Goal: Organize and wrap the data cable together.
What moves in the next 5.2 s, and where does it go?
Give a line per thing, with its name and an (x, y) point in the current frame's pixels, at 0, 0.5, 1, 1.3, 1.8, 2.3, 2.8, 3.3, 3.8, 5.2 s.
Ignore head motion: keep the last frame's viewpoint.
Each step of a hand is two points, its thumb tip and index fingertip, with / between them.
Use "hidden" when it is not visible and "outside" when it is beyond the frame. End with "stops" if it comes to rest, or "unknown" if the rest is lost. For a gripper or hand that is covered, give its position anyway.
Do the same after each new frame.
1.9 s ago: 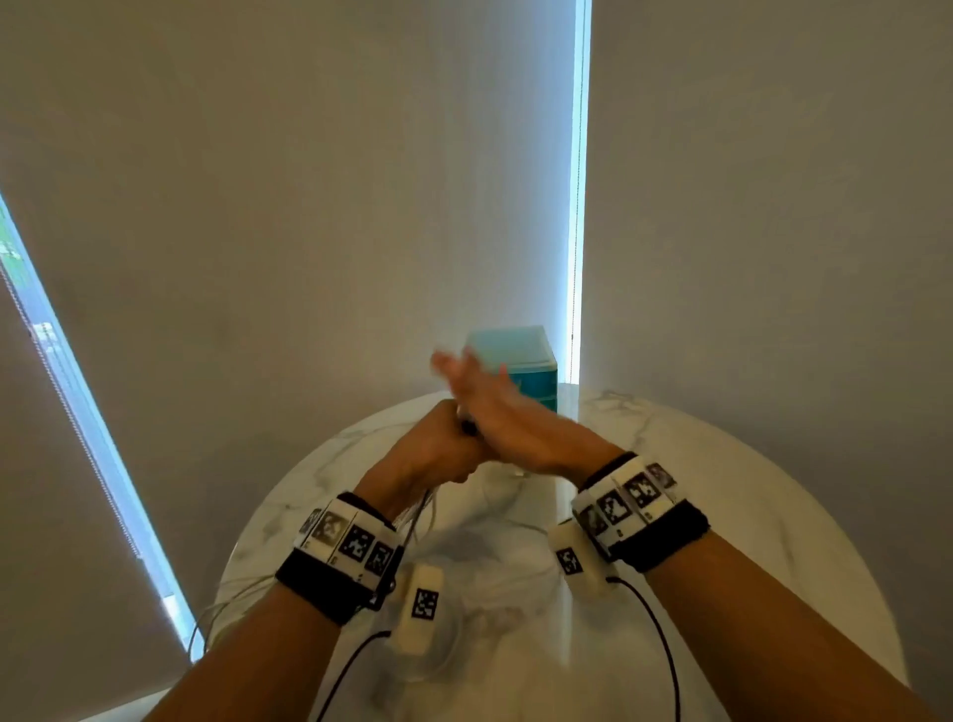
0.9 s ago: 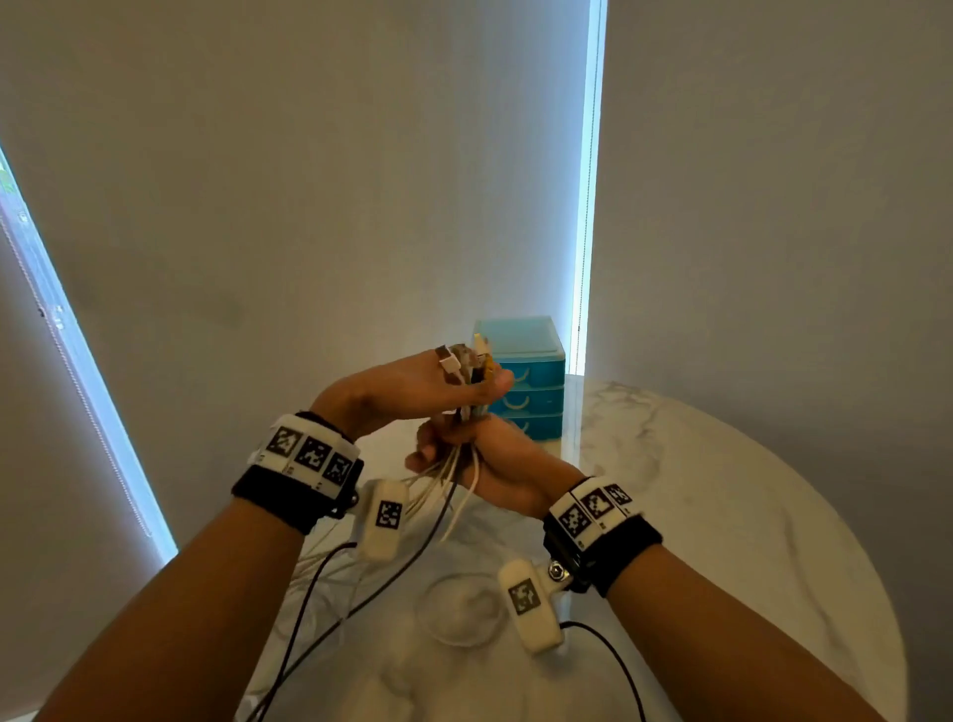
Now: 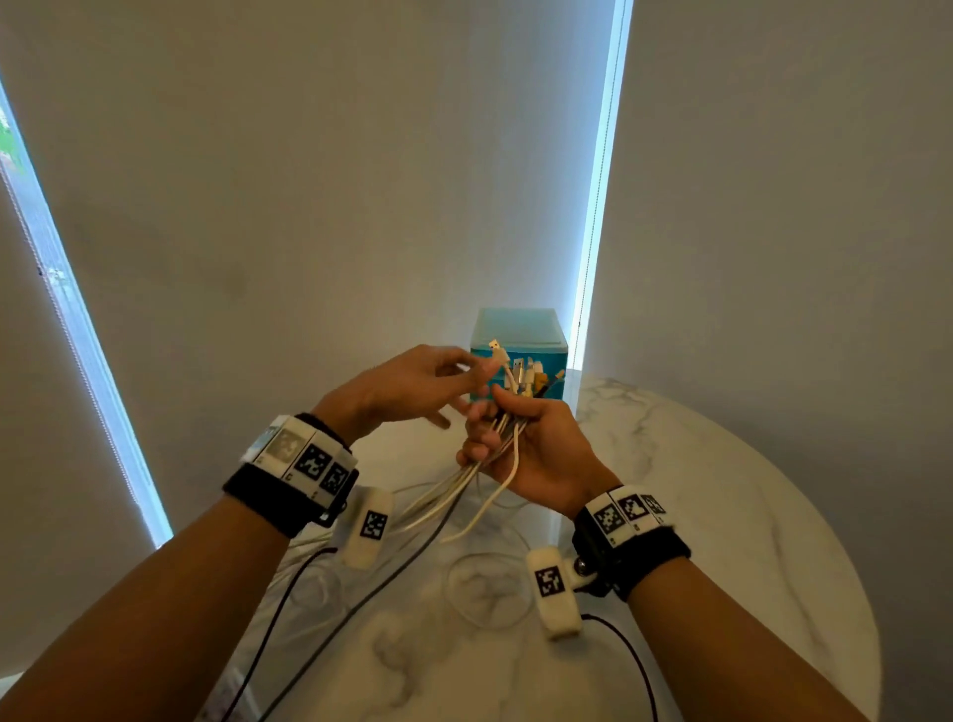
bundle of white and black data cables: (474, 473) (479, 481) (486, 434) (477, 384) (368, 311) (367, 346) (416, 402) (420, 437) (434, 418) (407, 404)
left hand: (495, 362)/(493, 373) (483, 489)/(475, 495) (520, 458)/(528, 461) (455, 427)/(430, 439) (263, 322)/(234, 330) (166, 380)/(138, 348) (372, 444)/(379, 419) (269, 477)/(295, 450) (358, 457)/(361, 445) (264, 379)/(301, 359)
right hand: (490, 392)/(469, 422) (490, 401)/(456, 411) (489, 329)/(517, 380) (533, 257)/(563, 306) (519, 239)/(541, 280) (539, 240)/(547, 293) (517, 277)/(527, 320) (570, 318)/(582, 352) (584, 310)/(592, 340) (595, 288)/(591, 320)

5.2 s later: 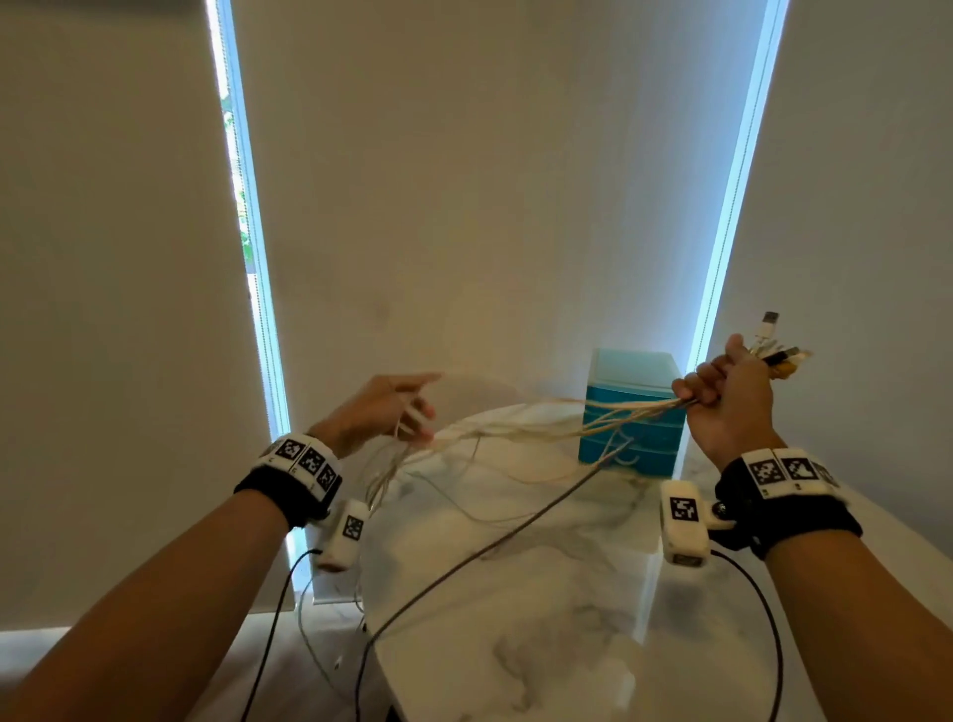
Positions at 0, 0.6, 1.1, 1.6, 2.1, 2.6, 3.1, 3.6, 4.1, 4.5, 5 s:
bundle of white and black data cables: (536, 432) (542, 430) (544, 439) (560, 451) (559, 459) (560, 454) (560, 414) (549, 439) (611, 434) (619, 499) (650, 533)
left hand: (417, 396)/(447, 382) (428, 421)/(390, 421) (351, 376)/(343, 375) (346, 381)/(305, 400) (285, 399)/(284, 405) (532, 416)/(512, 378) (467, 443)/(451, 411) (422, 460)/(420, 410) (607, 463)/(583, 474) (577, 524)/(572, 476) (729, 417)/(736, 443)
right hand: (732, 338)/(728, 370) (762, 330)/(757, 356) (774, 320)/(759, 347) (786, 346)/(761, 370) (796, 358)/(774, 380) (712, 325)/(706, 352) (732, 300)/(740, 351) (689, 323)/(693, 370) (700, 342)/(711, 384) (678, 418)/(699, 449) (659, 472)/(664, 476)

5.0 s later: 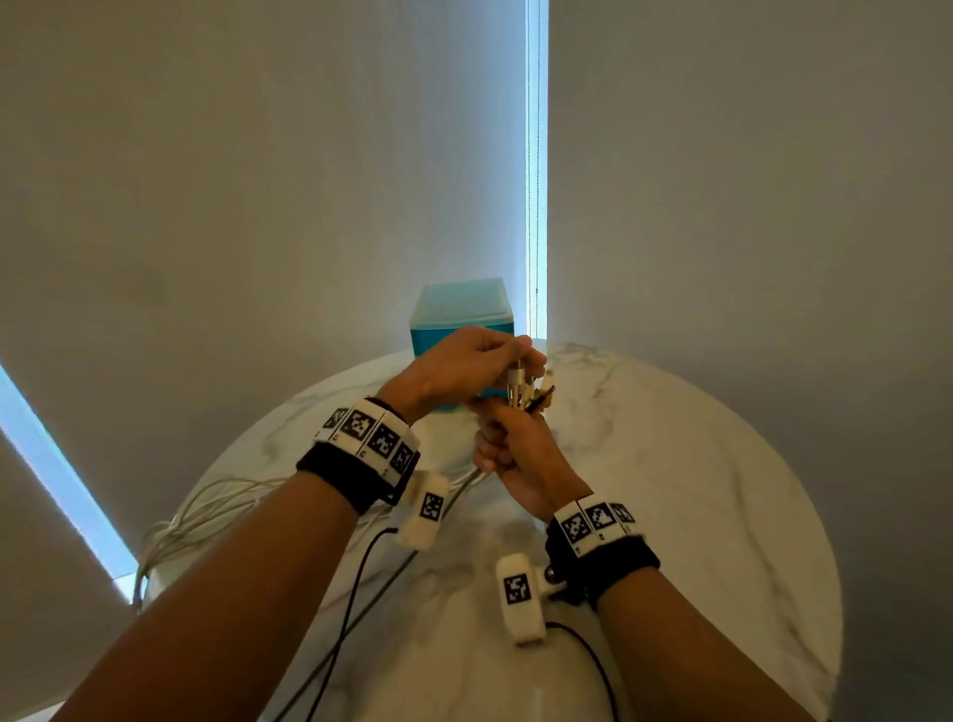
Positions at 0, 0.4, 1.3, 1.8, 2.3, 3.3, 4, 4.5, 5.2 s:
bundle of white and black data cables: (474, 476) (472, 488) (472, 492) (481, 483) (531, 433) (444, 391) (384, 424) (303, 415) (375, 374)
left hand: (529, 334)/(543, 360) (516, 350)/(540, 362) (580, 383)/(581, 408) (511, 322)/(517, 334) (531, 395)/(531, 441) (443, 390)/(433, 409) (385, 429)/(353, 467) (248, 407)/(217, 472) (346, 373)/(352, 391)
right hand: (478, 409)/(479, 413) (471, 412)/(481, 426) (501, 412)/(502, 425) (495, 392)/(503, 411) (551, 368)/(537, 406) (437, 424)/(434, 331) (384, 445)/(429, 460) (388, 387)/(410, 394) (422, 346)/(435, 374)

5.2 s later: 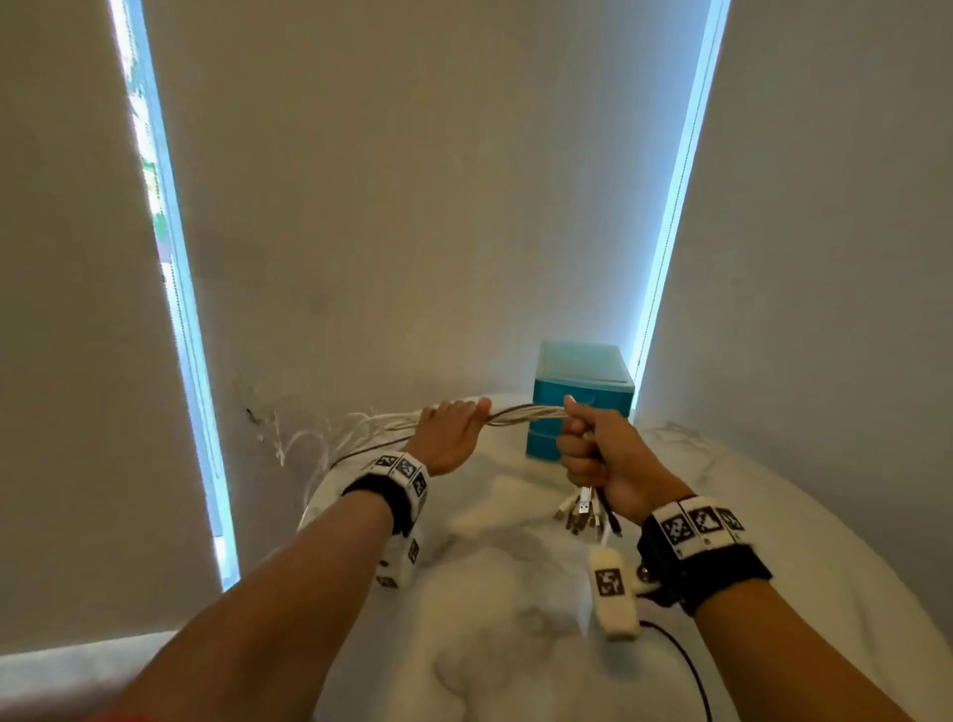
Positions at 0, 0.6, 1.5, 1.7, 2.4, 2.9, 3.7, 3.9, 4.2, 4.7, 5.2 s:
bundle of white and black data cables: (514, 414) (612, 436) (631, 474) (636, 480) (628, 471) (638, 474) (644, 502) (643, 504) (639, 506) (610, 482) (606, 329)
left hand: (483, 407)/(479, 423) (580, 424)/(583, 474) (606, 441)/(602, 439) (647, 448)/(658, 417) (657, 420)/(646, 417) (682, 421)/(670, 419) (589, 553)/(567, 525) (580, 504)/(548, 507) (562, 481)/(548, 496) (448, 466)/(442, 466) (390, 414)/(391, 428)
right hand: (569, 400)/(582, 428) (654, 432)/(616, 445) (614, 448)/(606, 472) (612, 467)/(609, 485) (588, 457)/(585, 482) (607, 450)/(593, 457) (626, 454)/(645, 487) (651, 445)/(667, 487) (659, 443)/(678, 490) (647, 410)/(668, 457) (652, 230)/(671, 266)

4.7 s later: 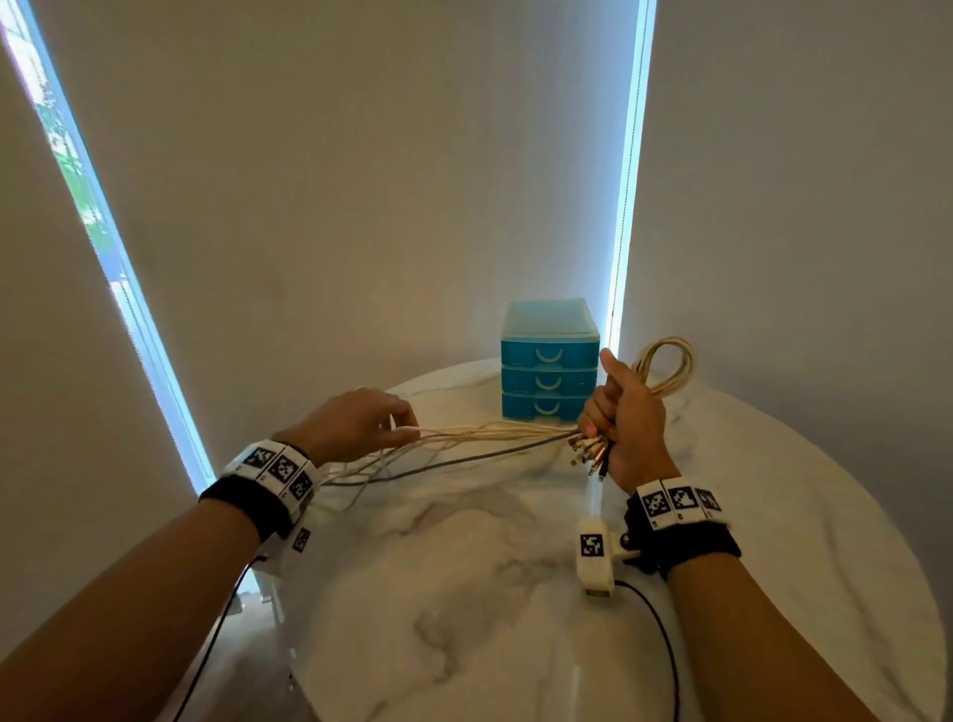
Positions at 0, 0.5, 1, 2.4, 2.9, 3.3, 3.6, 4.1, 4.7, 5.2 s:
bundle of white and black data cables: (573, 432) (548, 279) (531, 276) (571, 325) (574, 344) (562, 308) (562, 252) (603, 367) (547, 466) (566, 453)
left hand: (415, 437)/(410, 438) (348, 393)/(352, 406) (295, 308)/(307, 301) (294, 396)/(255, 412) (262, 499)/(260, 459) (431, 367)/(409, 294) (562, 351)/(539, 317) (509, 351)/(486, 398) (590, 382)/(564, 415) (599, 425)/(585, 412)
right hand: (603, 357)/(624, 400) (580, 168)/(601, 204) (606, 169)/(615, 195) (661, 218)/(651, 249) (648, 221)/(647, 252) (588, 188)/(599, 213) (548, 143)/(578, 173) (608, 279)/(601, 319) (543, 399)/(526, 456) (556, 482)/(551, 465)

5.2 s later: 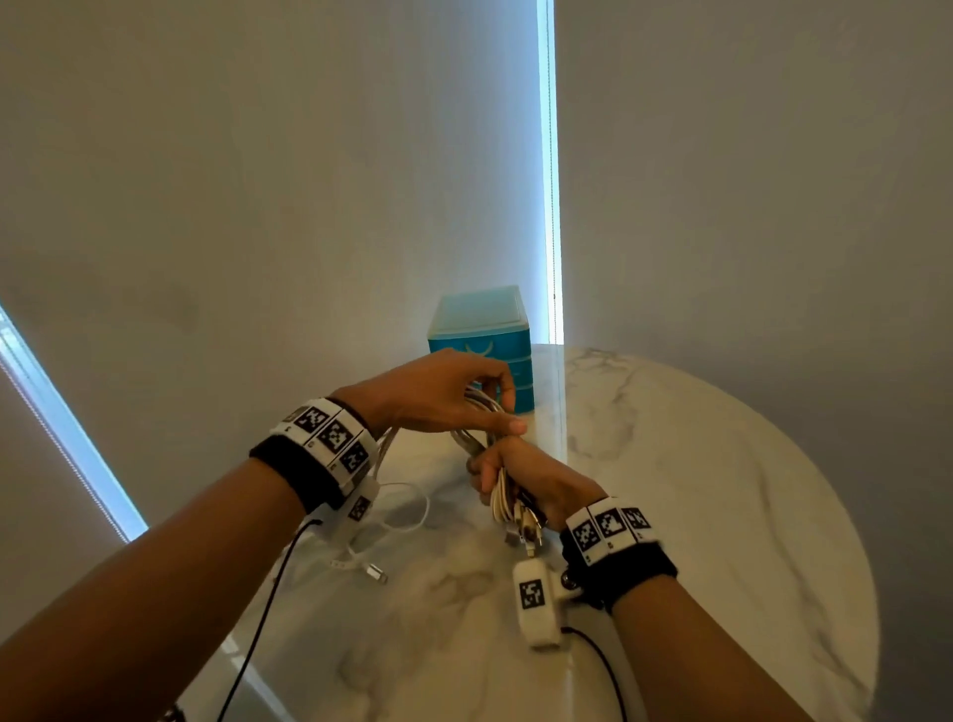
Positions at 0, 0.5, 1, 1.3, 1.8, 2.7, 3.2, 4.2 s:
bundle of white and black data cables: (491, 454) (499, 444) (517, 432) (515, 430) (500, 417) (523, 432) (508, 436) (511, 421)
left hand: (519, 420)/(507, 408) (493, 418)/(510, 398) (512, 391)/(508, 388) (500, 405)/(490, 404) (481, 395)/(494, 364) (514, 381)/(536, 422) (504, 392)/(510, 416) (532, 368)/(542, 347)
right hand: (485, 486)/(479, 468) (488, 494)/(485, 475) (476, 430)/(468, 438) (477, 401)/(503, 459) (509, 380)/(498, 451) (511, 385)/(506, 434) (485, 398)/(482, 428) (474, 416)/(479, 414)

